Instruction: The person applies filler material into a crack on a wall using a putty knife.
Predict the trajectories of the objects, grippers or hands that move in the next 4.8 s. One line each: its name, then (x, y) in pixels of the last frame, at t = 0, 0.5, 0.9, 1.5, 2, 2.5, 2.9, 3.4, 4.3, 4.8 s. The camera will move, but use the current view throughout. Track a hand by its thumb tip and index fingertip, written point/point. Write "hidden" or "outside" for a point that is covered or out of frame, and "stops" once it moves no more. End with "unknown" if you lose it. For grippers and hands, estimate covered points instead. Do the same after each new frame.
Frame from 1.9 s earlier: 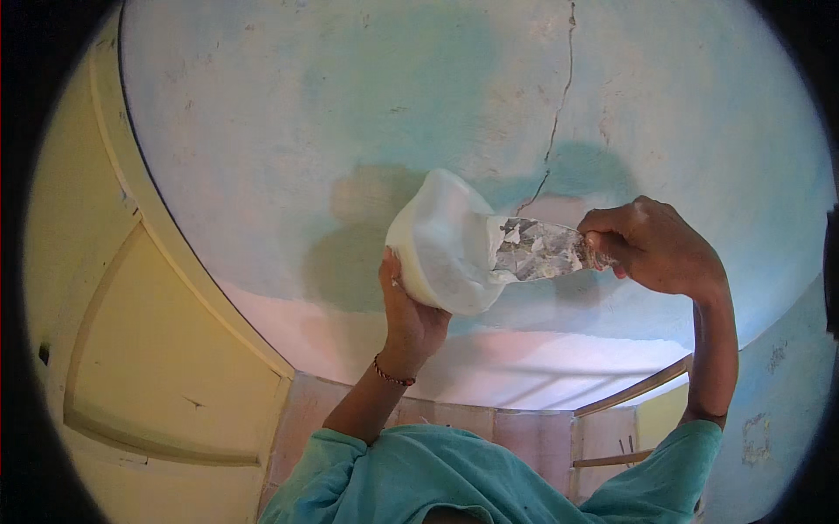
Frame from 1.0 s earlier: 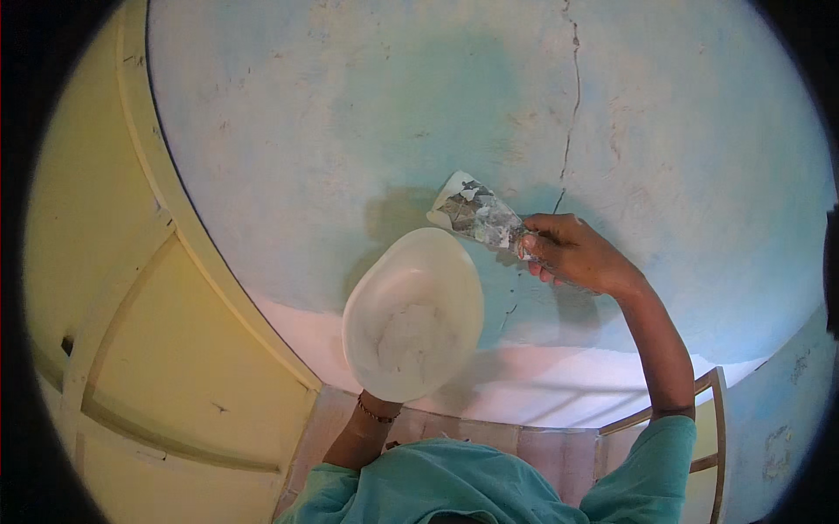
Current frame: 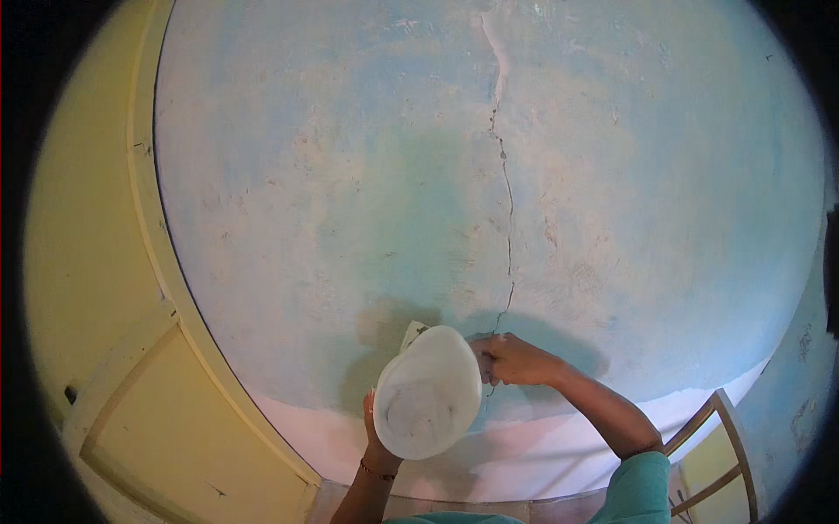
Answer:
white plastic filler tub: (426, 393) (403, 385) (426, 389) (436, 389) (436, 389) (436, 387) (439, 390) (432, 392) (400, 398) (386, 398)
metal putty knife: (472, 350) (499, 281) (566, 221) (562, 155) (556, 145) (559, 150) (559, 139) (541, 131) (517, 181) (529, 166)
left hand: (366, 389)/(404, 372) (364, 389)/(390, 368) (375, 394)/(410, 375) (385, 392)/(418, 373) (386, 390)/(419, 372) (387, 389)/(419, 371) (390, 392)/(420, 373) (382, 388)/(417, 373) (353, 381)/(394, 379) (343, 388)/(377, 383)
right hand: (478, 363)/(471, 366) (521, 304)/(520, 310) (572, 254)/(561, 240) (606, 182)/(568, 155) (596, 171)/(559, 143) (600, 180)/(561, 151) (600, 176)/(570, 144) (554, 176)/(545, 133) (522, 213)/(527, 176) (528, 214)/(531, 164)

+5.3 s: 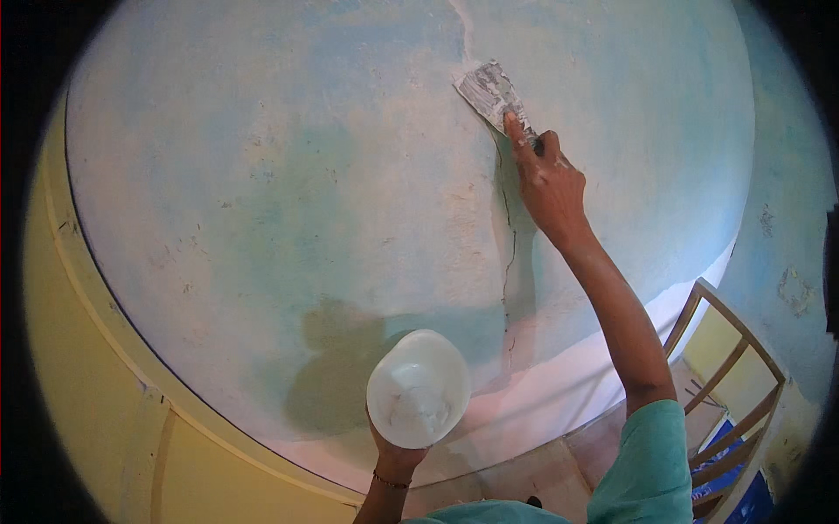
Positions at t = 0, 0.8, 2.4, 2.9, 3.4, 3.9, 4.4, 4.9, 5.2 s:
metal putty knife: (507, 114) (502, 114) (499, 127) (508, 120) (507, 113) (496, 101) (494, 15) (477, 13) (480, 17)
right hand: (527, 160)/(507, 117) (515, 151)/(505, 116) (522, 152)/(509, 139) (524, 145)/(520, 132) (528, 145)/(511, 123) (517, 131)/(507, 118) (498, 39)/(499, 29) (481, 33)/(485, 23) (480, 28)/(495, 40)

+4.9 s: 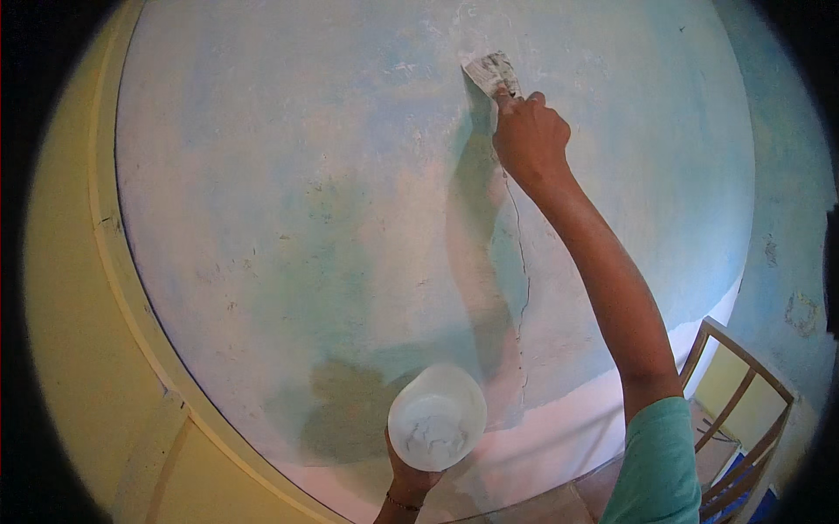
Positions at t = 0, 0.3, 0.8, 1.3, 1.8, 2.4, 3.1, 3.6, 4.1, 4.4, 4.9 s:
white plastic filler tub: (437, 418) (434, 418) (434, 419) (433, 425) (428, 432) (484, 418) (509, 405) (509, 407) (511, 409) (497, 415) (459, 424)
metal putty knife: (503, 90) (505, 95) (502, 86) (520, 87) (545, 200) (548, 170) (538, 165) (546, 164) (548, 177) stops
left hand: (390, 422)/(424, 403) (389, 422)/(421, 403) (389, 422)/(419, 405) (388, 431)/(416, 413) (381, 444)/(410, 424) (441, 435)/(465, 411) (475, 425)/(491, 399) (473, 428)/(488, 401) (476, 429)/(492, 402) (457, 427)/(476, 405) (413, 427)/(442, 410)
right hand: (507, 109)/(509, 99) (506, 106)/(517, 114) (510, 106)/(506, 91) (527, 110)/(524, 94) (570, 225)/(552, 198) (582, 174)/(548, 168) (571, 166)/(540, 162) (580, 168)/(549, 164) (575, 202)/(555, 180) (563, 196)/(547, 172) (563, 192)/(557, 179)

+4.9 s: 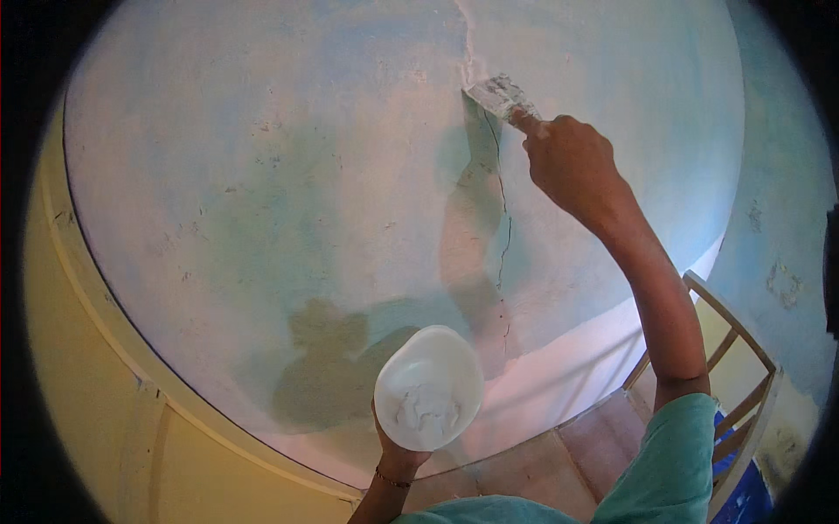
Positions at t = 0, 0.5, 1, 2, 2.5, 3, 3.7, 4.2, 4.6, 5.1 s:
white plastic filler tub: (429, 388) (437, 390) (447, 385) (469, 371) (482, 365) (478, 365) (461, 383) (449, 393) stops
metal putty knife: (519, 111) (524, 140) (522, 133) (537, 114) (538, 106) (539, 106) (521, 114) (530, 173) (524, 123) (520, 159)
left hand: (381, 394)/(411, 373) (384, 393)/(422, 373) (393, 393)/(428, 371) (423, 389)/(449, 361) (465, 386)/(454, 361) (433, 374)/(457, 349) (447, 395)/(440, 369) (414, 399)/(433, 376) (415, 403)/(437, 382) (411, 405)/(438, 385)
right hand: (538, 133)/(532, 119) (539, 168)/(529, 144) (537, 163)/(526, 136) (575, 127)/(539, 115) (578, 112)/(540, 106) (579, 112)/(538, 107) (542, 144)/(518, 110) (548, 200)/(534, 178) (540, 152)/(531, 139) (530, 205)/(523, 173)

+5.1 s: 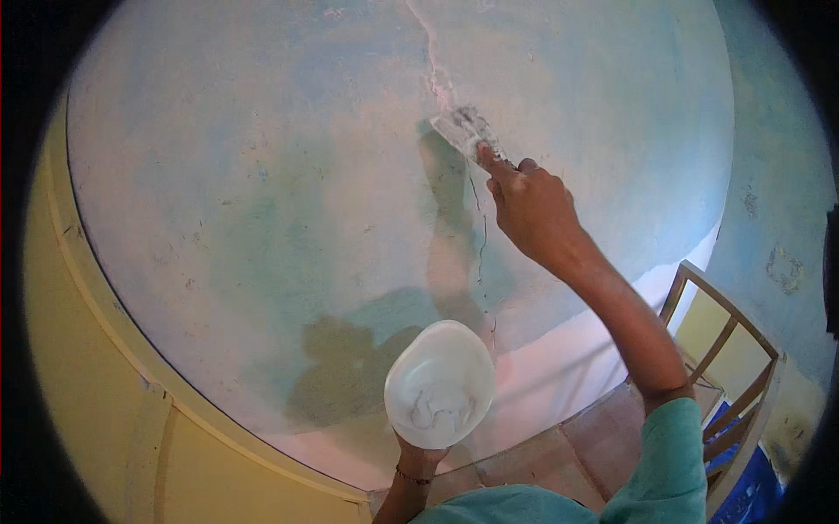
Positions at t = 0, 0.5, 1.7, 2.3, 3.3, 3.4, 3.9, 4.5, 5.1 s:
white plastic filler tub: (439, 384) (370, 401) (357, 399) (360, 398) (370, 396) (370, 396) (369, 397) (372, 397) (386, 390)
metal putty knife: (484, 148) (460, 154) (447, 170) (439, 168) (463, 140) (461, 144) (459, 149) (466, 144) (479, 139)
left hand: (400, 393)/(427, 374) (345, 422)/(367, 383) (322, 418)/(347, 387) (331, 417)/(355, 386) (335, 408)/(364, 382) (338, 414)/(361, 382) (331, 408)/(370, 384) (334, 406)/(370, 384) (346, 409)/(373, 382)
right hand: (497, 192)/(489, 161) (445, 191)/(462, 156) (433, 197)/(453, 173) (434, 193)/(450, 171) (454, 157)/(463, 146) (450, 161)/(459, 153) (456, 178)/(464, 153) (466, 173)/(469, 144) (491, 170)/(481, 139)

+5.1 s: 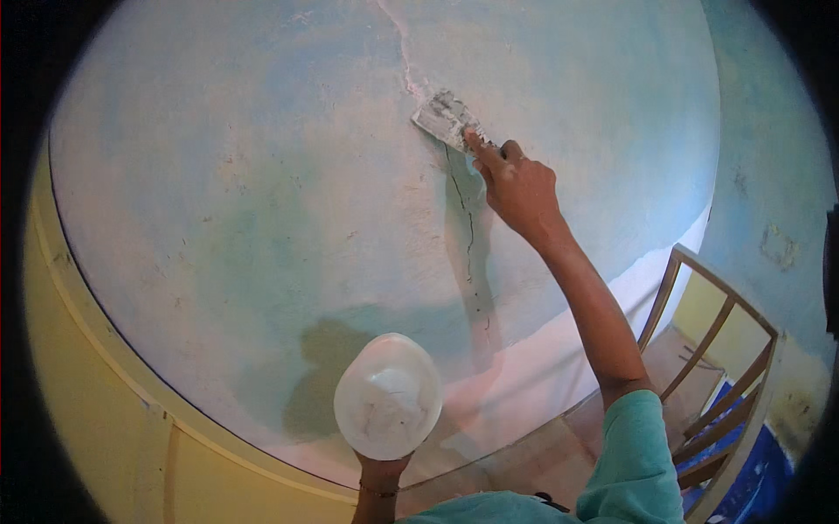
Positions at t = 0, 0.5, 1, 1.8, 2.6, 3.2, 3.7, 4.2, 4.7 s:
white plastic filler tub: (388, 397) (415, 385) (440, 378) (450, 361) (467, 346) (464, 348) (445, 365) (449, 366) (437, 370)
metal putty knife: (468, 136) (469, 126) (473, 141) (482, 98) (471, 91) (443, 84) (451, 132) (446, 102) (454, 161)
left hand: (350, 419)/(374, 389) (370, 408)/(392, 380) (402, 392)/(422, 368) (408, 378)/(438, 352) (429, 369)/(449, 342) (423, 363)/(451, 340) (408, 375)/(435, 351) (412, 378)/(440, 355) (400, 382)/(433, 357)
right hand: (481, 168)/(470, 137) (483, 161)/(470, 133) (486, 173)/(475, 142) (506, 110)/(475, 92) (491, 100)/(462, 86) (458, 109)/(442, 78) (459, 152)/(451, 119) (455, 121)/(451, 105) (476, 188)/(461, 160)

